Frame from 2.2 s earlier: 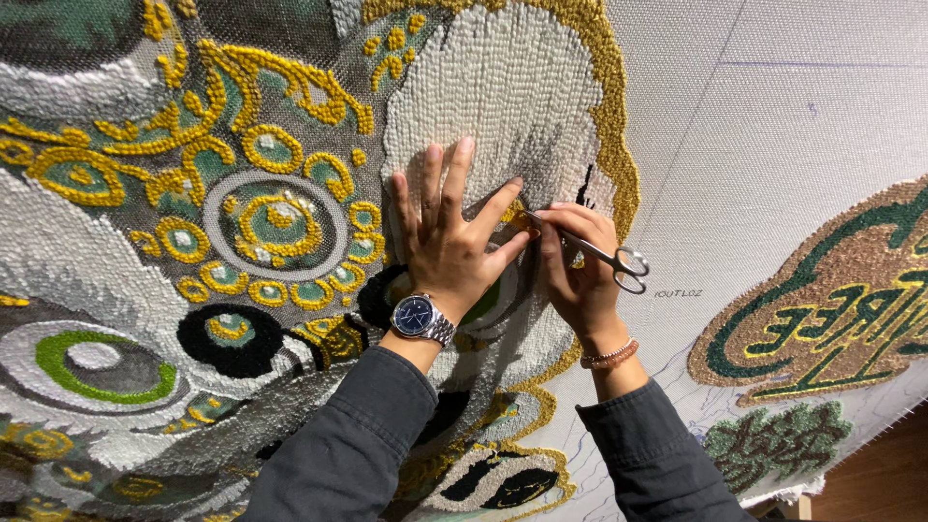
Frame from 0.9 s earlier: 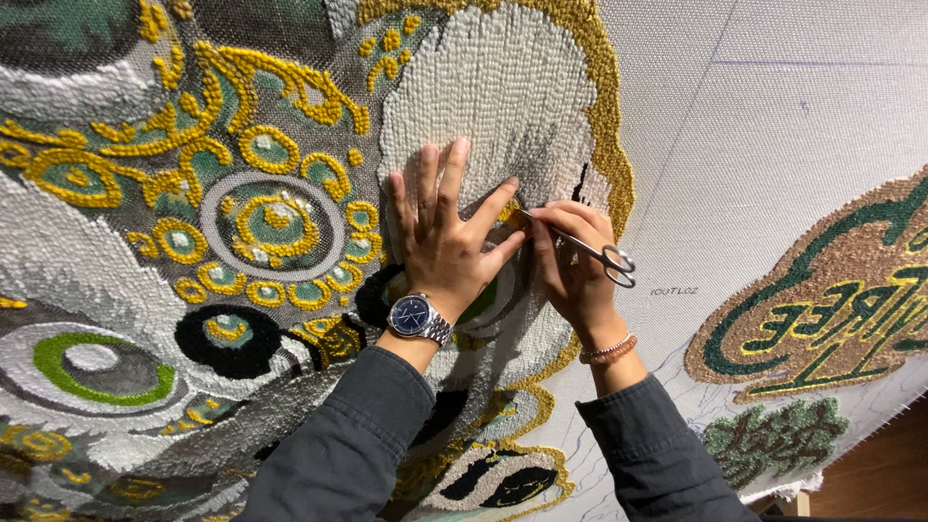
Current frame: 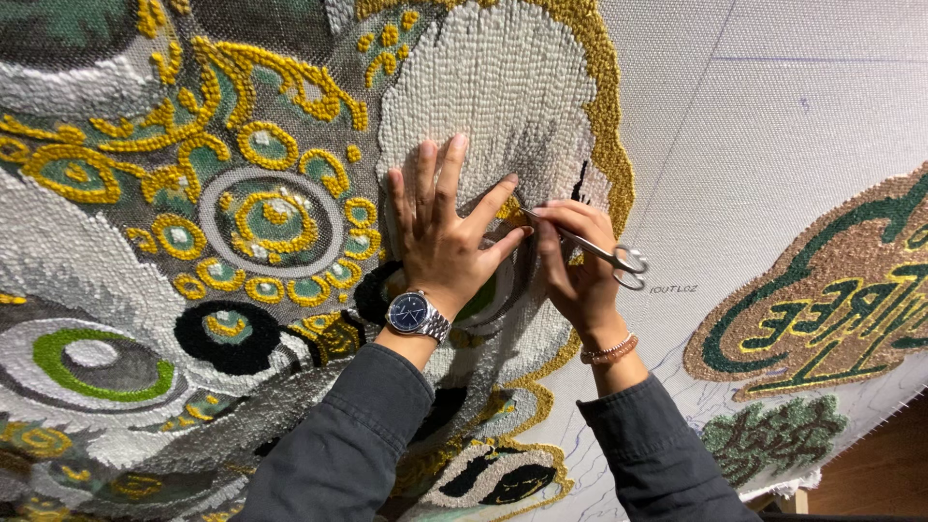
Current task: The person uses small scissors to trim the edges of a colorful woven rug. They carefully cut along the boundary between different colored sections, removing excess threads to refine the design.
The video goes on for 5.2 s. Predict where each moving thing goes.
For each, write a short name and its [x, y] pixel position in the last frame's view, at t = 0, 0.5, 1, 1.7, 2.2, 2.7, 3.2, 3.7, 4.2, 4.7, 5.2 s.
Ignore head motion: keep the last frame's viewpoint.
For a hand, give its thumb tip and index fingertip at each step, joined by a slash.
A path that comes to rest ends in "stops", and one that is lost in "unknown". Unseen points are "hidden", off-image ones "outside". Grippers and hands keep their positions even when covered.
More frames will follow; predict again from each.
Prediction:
left hand: [520, 231]/[511, 180] [518, 231]/[511, 180] [518, 231]/[511, 179] [519, 232]/[510, 182] [519, 231]/[511, 181] [518, 230]/[511, 180] [522, 226]/[510, 182] [512, 201]/[508, 181] stops

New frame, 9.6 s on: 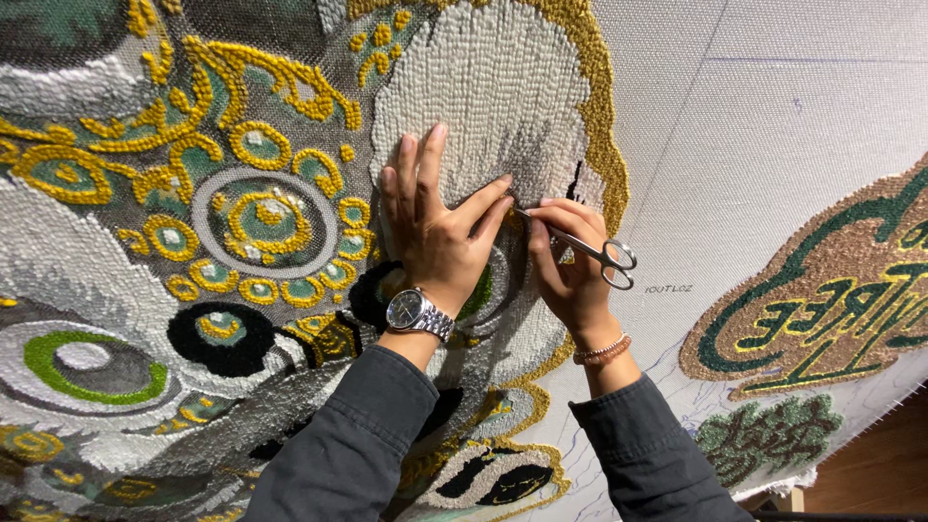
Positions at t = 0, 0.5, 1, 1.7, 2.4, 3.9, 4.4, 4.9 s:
small silver scissors: [583, 246] [594, 250] [582, 247] [585, 248] [586, 247] [584, 263] stops
left hand: [508, 202]/[506, 181] [507, 204]/[506, 184] [509, 204]/[506, 183] [511, 207]/[507, 185] [501, 211]/[506, 186] [503, 233]/[506, 186] stops
right hand: [535, 226]/[536, 212] [544, 227]/[544, 216] [537, 227]/[539, 214] [539, 229]/[541, 214] [539, 232]/[540, 218] [538, 241]/[537, 228] [532, 245]/[533, 233] [530, 244]/[532, 232]

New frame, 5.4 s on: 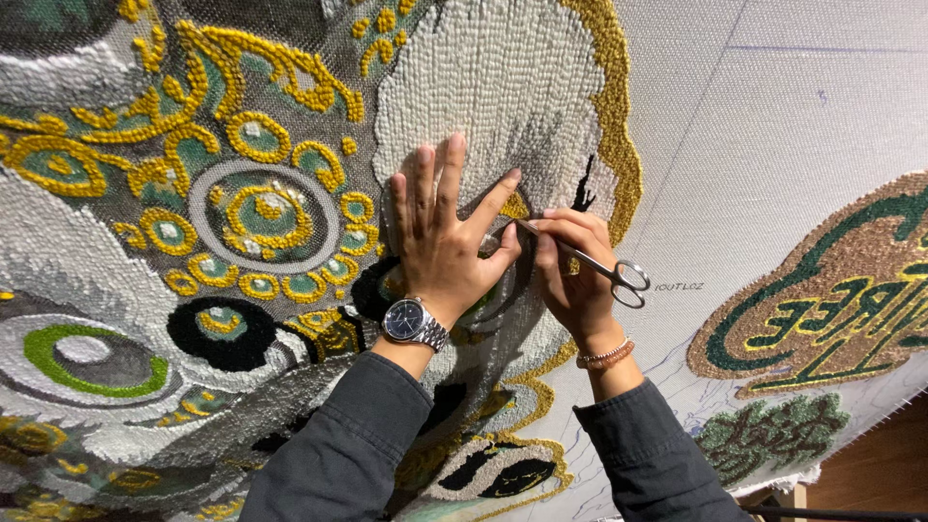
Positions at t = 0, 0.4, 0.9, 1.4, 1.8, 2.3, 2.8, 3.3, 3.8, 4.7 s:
small silver scissors: [590, 261] [605, 263] [589, 258] [593, 263] [599, 261] [596, 255] [592, 247] [588, 243] [580, 238] [596, 247]
right hand: [543, 236]/[542, 224] [555, 235]/[556, 225] [540, 235]/[541, 223] [541, 236]/[543, 225] [546, 229]/[551, 216] [543, 225]/[547, 212] [537, 221]/[543, 207] [534, 215]/[539, 202] [533, 215]/[534, 200] [539, 216]/[543, 204]

